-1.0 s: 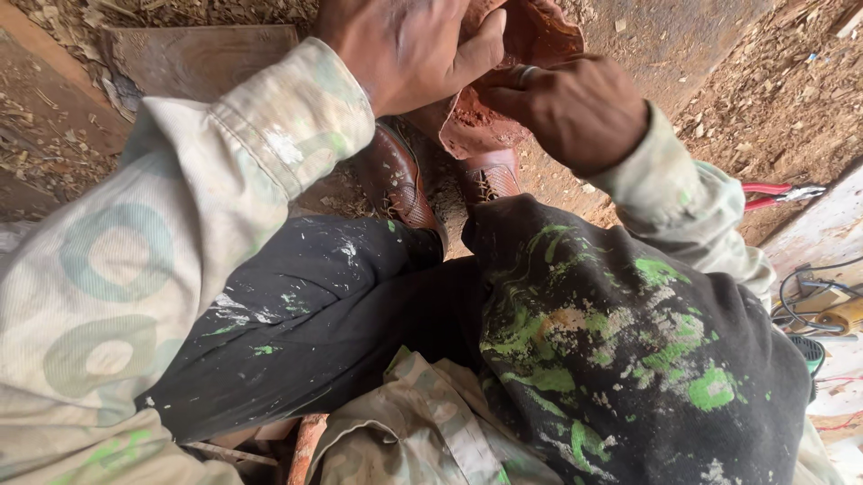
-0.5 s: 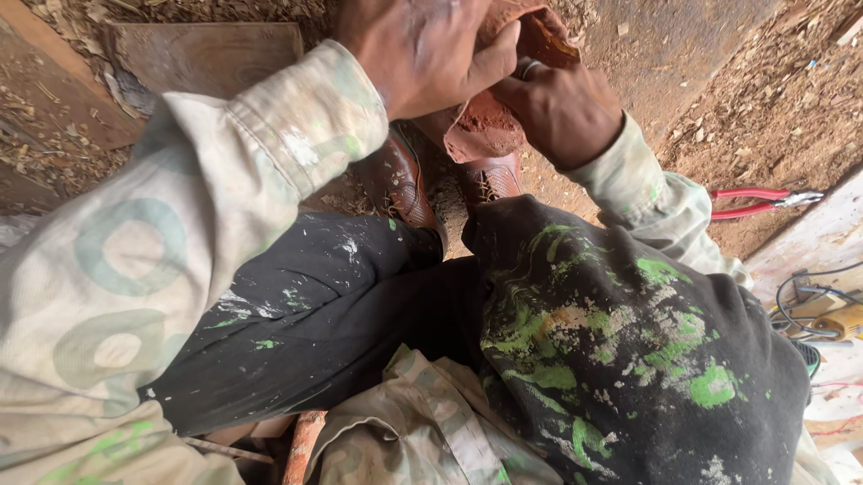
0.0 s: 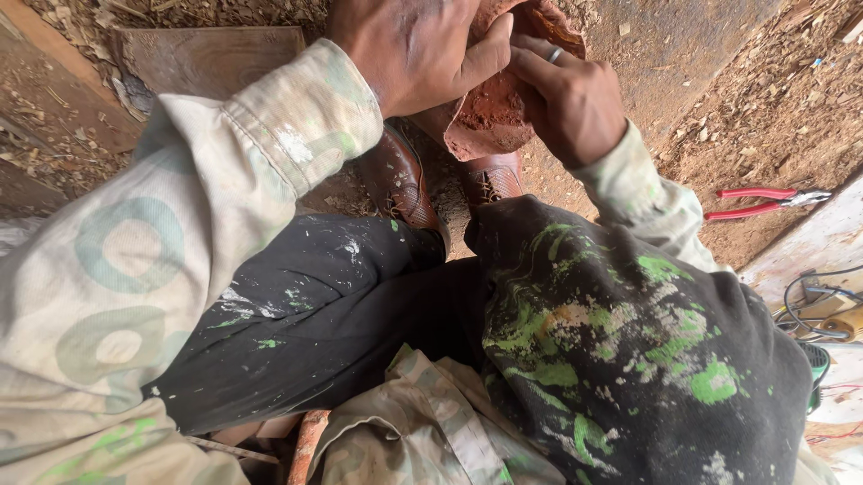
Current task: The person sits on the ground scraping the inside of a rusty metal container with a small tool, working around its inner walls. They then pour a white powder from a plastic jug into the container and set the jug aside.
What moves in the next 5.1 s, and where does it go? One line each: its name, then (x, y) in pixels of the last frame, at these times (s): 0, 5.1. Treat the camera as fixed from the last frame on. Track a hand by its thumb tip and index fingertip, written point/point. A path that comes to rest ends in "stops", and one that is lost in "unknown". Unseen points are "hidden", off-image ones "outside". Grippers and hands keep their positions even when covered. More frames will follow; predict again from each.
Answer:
right hand: (519, 73)/(506, 62) (474, 109)/(475, 102)

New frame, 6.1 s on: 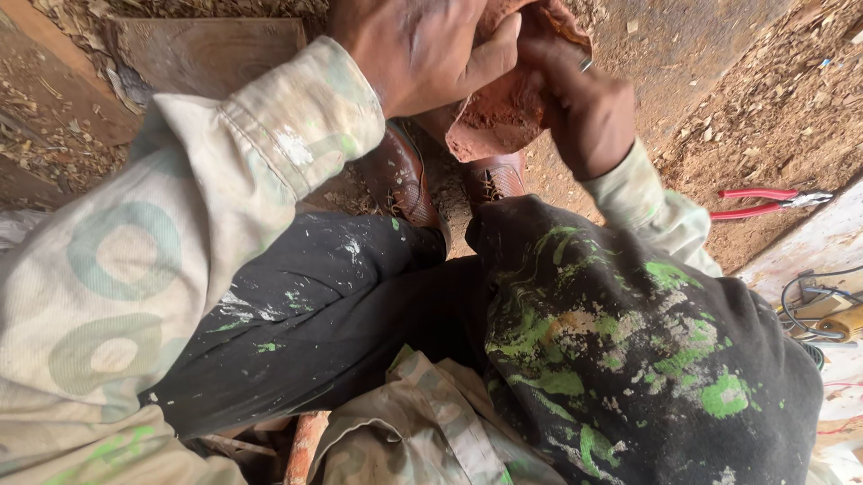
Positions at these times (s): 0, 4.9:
left hand: (504, 34)/(471, 15) (492, 15)/outside
right hand: (538, 71)/(526, 54) (456, 120)/(468, 100)

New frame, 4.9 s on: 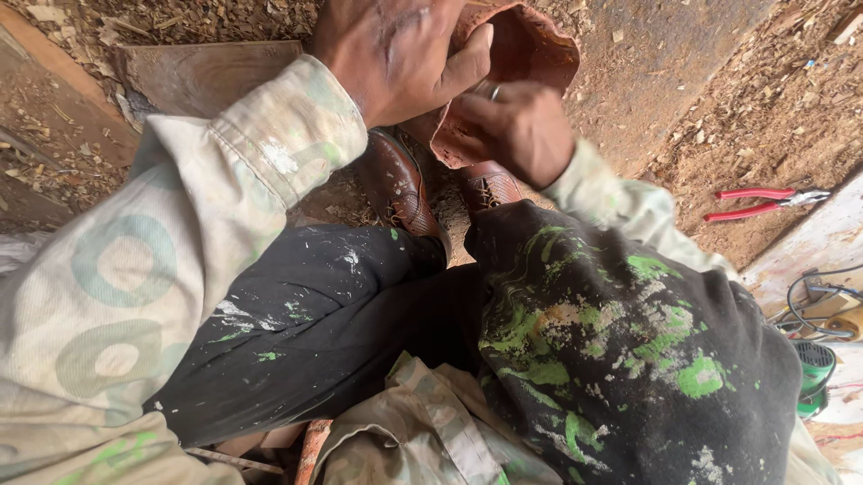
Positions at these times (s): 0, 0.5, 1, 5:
right hand: (449, 134)/(460, 115) (491, 90)/(490, 79) (473, 124)/(474, 119) (506, 118)/(500, 111)

